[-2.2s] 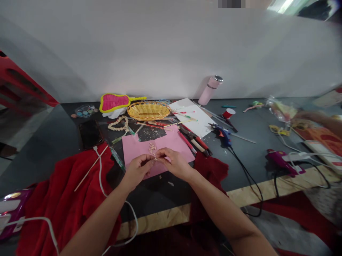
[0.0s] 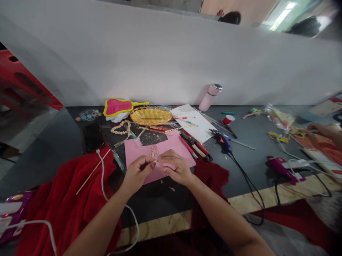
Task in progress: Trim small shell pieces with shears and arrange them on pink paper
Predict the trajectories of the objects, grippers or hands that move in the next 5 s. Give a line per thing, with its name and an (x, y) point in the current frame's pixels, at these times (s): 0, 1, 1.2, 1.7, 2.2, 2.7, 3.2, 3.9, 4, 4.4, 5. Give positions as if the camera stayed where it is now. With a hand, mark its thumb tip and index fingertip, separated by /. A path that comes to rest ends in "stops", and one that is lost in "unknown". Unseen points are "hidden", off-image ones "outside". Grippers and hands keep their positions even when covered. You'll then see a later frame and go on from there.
left hand: (155, 164)/(156, 165) (161, 178)/(165, 179) (161, 178)/(164, 179) (150, 161)/(152, 163) (155, 163)/(157, 165) (151, 164)/(155, 164) (151, 165)/(155, 164) (152, 161)/(154, 164) (152, 162)/(154, 164) (152, 165)/(156, 166) (156, 164)/(156, 168)
right hand: (163, 169)/(157, 162) (162, 167)/(156, 150) (162, 166)/(155, 153) (162, 160)/(158, 154) (159, 165)/(156, 163) (158, 163)/(154, 164) (157, 162)/(153, 164) (160, 162)/(154, 158) (159, 163)/(154, 161) (159, 165)/(155, 165) (159, 166)/(153, 161)

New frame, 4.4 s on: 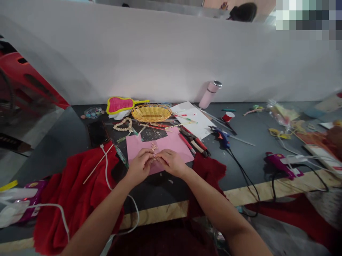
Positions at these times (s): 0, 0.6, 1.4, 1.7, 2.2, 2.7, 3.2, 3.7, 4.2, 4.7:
red-handled metal shears: (194, 142) (194, 142) (194, 142) (194, 142) (194, 142) (194, 142) (194, 142) (194, 142) (196, 142) (204, 125)
small pale shell piece: (154, 158) (154, 157) (155, 156) (155, 157) (155, 157) (155, 156) (148, 153) stops
left hand: (152, 159)/(155, 159) (154, 158)/(155, 161) (156, 158)/(155, 160) (155, 159)/(155, 162) (155, 159)/(155, 160) (154, 159)/(154, 160) (149, 155)/(149, 156) (148, 152)/(148, 153) stops
right hand: (158, 159)/(154, 159) (157, 159)/(152, 154) (157, 157)/(154, 156) (157, 157)/(154, 156) (158, 157)/(154, 156) (158, 157)/(154, 156) (159, 154)/(156, 154) (162, 151)/(156, 147) (194, 144)/(196, 145) (197, 135)/(200, 133)

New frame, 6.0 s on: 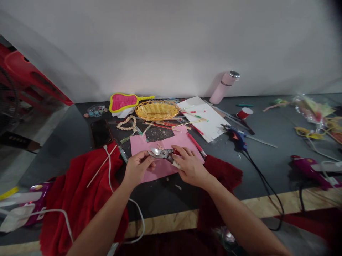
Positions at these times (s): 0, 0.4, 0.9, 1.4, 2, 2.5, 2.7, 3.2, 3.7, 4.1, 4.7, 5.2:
left hand: (154, 156)/(155, 157) (153, 156)/(155, 159) (153, 157)/(154, 159) (153, 158)/(155, 161) (154, 159)/(152, 163) (153, 157)/(154, 159) (155, 159)/(153, 163) (154, 159)/(152, 164) (154, 158)/(154, 161) (157, 162)/(155, 164) (154, 157)/(154, 160) (157, 161)/(155, 164)
right hand: (181, 167)/(171, 157) (173, 167)/(170, 148) (175, 166)/(169, 150) (174, 166)/(169, 148) (176, 168)/(168, 151) (174, 164)/(171, 151) (174, 166)/(169, 148) (175, 165)/(168, 152) (175, 164)/(170, 147) (177, 167)/(168, 151) (173, 163)/(172, 156) (176, 167)/(169, 150)

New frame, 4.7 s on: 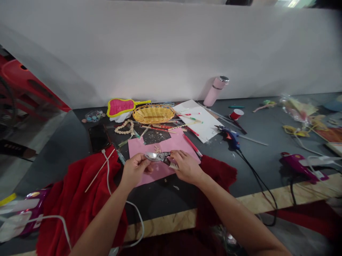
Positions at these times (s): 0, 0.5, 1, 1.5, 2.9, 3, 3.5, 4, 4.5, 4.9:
small pale shell piece: (147, 156) (148, 159) (148, 157) (148, 157) (148, 158) (148, 158) (148, 158) (148, 163) (149, 157) (149, 157)
left hand: (151, 158)/(151, 161) (154, 162)/(152, 165) (151, 160)/(152, 162) (153, 160)/(152, 164) (152, 160)/(150, 166) (151, 160)/(150, 165) (151, 161)/(150, 166) (153, 166)/(151, 171) (153, 160)/(152, 164) (152, 160)/(155, 163)
right hand: (170, 164)/(169, 157) (173, 168)/(165, 151) (172, 165)/(167, 152) (174, 166)/(169, 163) (174, 167)/(166, 153) (173, 166)/(166, 153) (175, 169)/(165, 154) (177, 170)/(165, 155) (174, 167)/(166, 152) (174, 168)/(166, 153)

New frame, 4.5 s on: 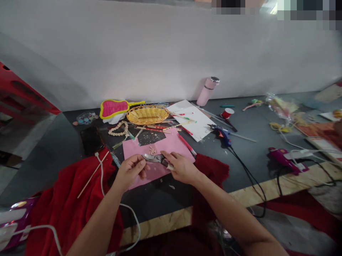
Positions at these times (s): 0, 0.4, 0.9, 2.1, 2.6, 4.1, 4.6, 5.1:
red-handled metal shears: (163, 160) (162, 161) (165, 163) (166, 156) (188, 140) (185, 145) stops
short thin wooden stick: (172, 127) (172, 127) (172, 127) (172, 127) (172, 127) (172, 127) (150, 149) (151, 154)
left hand: (147, 161)/(147, 165) (147, 161)/(150, 164) (148, 163)/(151, 168) (146, 159)/(148, 161) (144, 156)/(147, 154) (141, 156)/(141, 155) (141, 156)/(141, 156) (146, 157)/(146, 157)
right hand: (169, 167)/(161, 152) (170, 168)/(161, 154) (172, 169)/(162, 156) (171, 162)/(166, 148) (184, 145)/(188, 135) (179, 126)/(178, 125) (157, 152)/(153, 151) (156, 155)/(154, 156)

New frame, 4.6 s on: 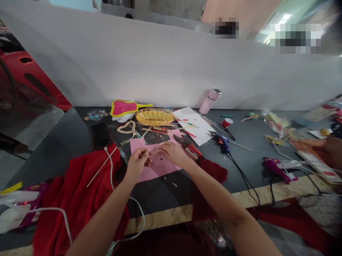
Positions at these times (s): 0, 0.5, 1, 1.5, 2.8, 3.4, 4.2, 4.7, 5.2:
small pale shell piece: (148, 150) (153, 152) (160, 157) (161, 158) (161, 158) (161, 158) (161, 159) (154, 152) (152, 150)
left hand: (150, 152)/(149, 153) (154, 154)/(153, 154) (162, 158)/(161, 159) (163, 159)/(162, 162) (161, 159)/(160, 160) (160, 160)/(160, 161) (160, 161)/(160, 162) (155, 154)/(154, 154) (153, 153)/(152, 151)
right hand: (162, 151)/(159, 150) (163, 152)/(162, 153) (163, 157)/(161, 157) (162, 159)/(161, 158) (163, 159)/(160, 158) (163, 160)/(160, 158) (163, 160)/(159, 158) (166, 154)/(160, 152) (185, 149)/(185, 147)

